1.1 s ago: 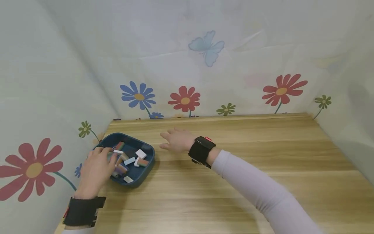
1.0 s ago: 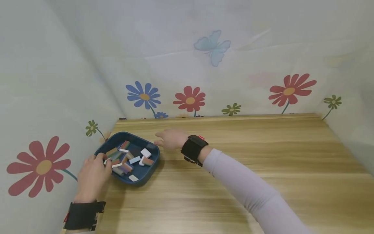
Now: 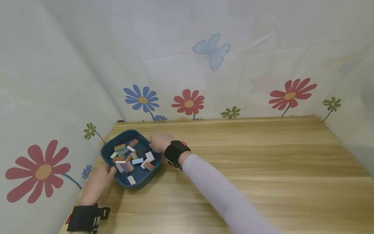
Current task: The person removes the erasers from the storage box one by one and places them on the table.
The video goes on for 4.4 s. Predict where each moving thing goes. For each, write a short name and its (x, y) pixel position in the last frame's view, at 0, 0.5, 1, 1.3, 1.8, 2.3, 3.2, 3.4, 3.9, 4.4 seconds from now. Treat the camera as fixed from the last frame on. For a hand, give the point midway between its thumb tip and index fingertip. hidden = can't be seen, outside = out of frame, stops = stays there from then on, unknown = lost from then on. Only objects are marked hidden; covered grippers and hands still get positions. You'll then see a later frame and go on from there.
dark blue storage box: (131, 159) (170, 150) (204, 152) (212, 154) (218, 155) stops
orange and green eraser: (148, 166) (148, 166) (148, 166) (148, 166) (148, 166) (148, 166) hidden hidden (220, 166) (264, 145)
left hand: (118, 170) (154, 150) (186, 149) (194, 153) (199, 155) stops
right hand: (158, 146) (195, 149) (228, 156) (237, 159) (244, 162) (243, 161) (224, 175) (222, 177) (222, 167) (263, 144)

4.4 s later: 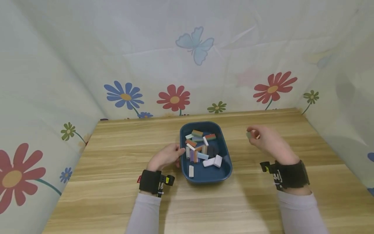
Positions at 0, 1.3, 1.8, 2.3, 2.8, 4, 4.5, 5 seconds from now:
orange and green eraser: (250, 135) (264, 141) (264, 146) (263, 151) stops
wide white eraser: (218, 161) (218, 161) (218, 161) (218, 161) hidden (262, 135) (276, 151) (275, 151)
right hand: (248, 135) (259, 143) (243, 135) (216, 156) (214, 161) (258, 136) (276, 150) (275, 149)

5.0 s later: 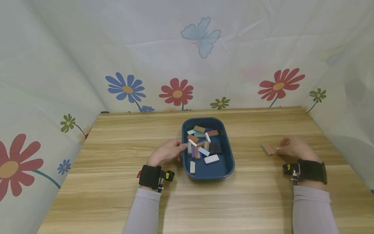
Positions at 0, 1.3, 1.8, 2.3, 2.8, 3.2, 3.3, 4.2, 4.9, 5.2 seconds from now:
small cream-white eraser: (192, 167) (192, 167) (192, 167) (192, 169) (192, 169) (207, 152) (212, 148) (246, 150) (246, 151) (248, 151)
right hand: (279, 148) (218, 154) (200, 168) (194, 169) (195, 168) (206, 152) (212, 149) (246, 147) (247, 150) (243, 138)

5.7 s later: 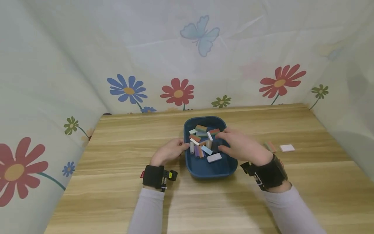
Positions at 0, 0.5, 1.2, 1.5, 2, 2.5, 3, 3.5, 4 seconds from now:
light blue eraser: (207, 150) hidden hidden hidden hidden hidden (262, 165) (269, 165) (269, 165)
right hand: (218, 142) (203, 153) (201, 143) (211, 134) (244, 144) (263, 161) (263, 164) (248, 149) (214, 155)

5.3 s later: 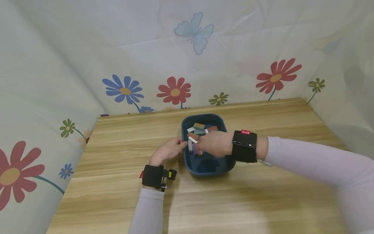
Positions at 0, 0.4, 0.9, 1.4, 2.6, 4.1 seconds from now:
long white eraser: hidden (233, 111) (288, 117) (312, 142) (311, 149) (311, 149)
right hand: (208, 151) (236, 116) (284, 120) (304, 138) (300, 122) (198, 141)

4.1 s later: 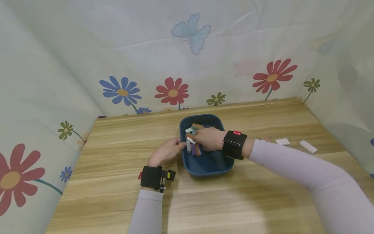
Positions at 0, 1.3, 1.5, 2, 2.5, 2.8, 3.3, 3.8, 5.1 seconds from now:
tan and gray eraser: hidden (250, 112) (267, 122) (276, 130) (276, 131) stops
right hand: (196, 141) (251, 115) (267, 123) (275, 132) (273, 132) (274, 121) (254, 115) (213, 123) (195, 127)

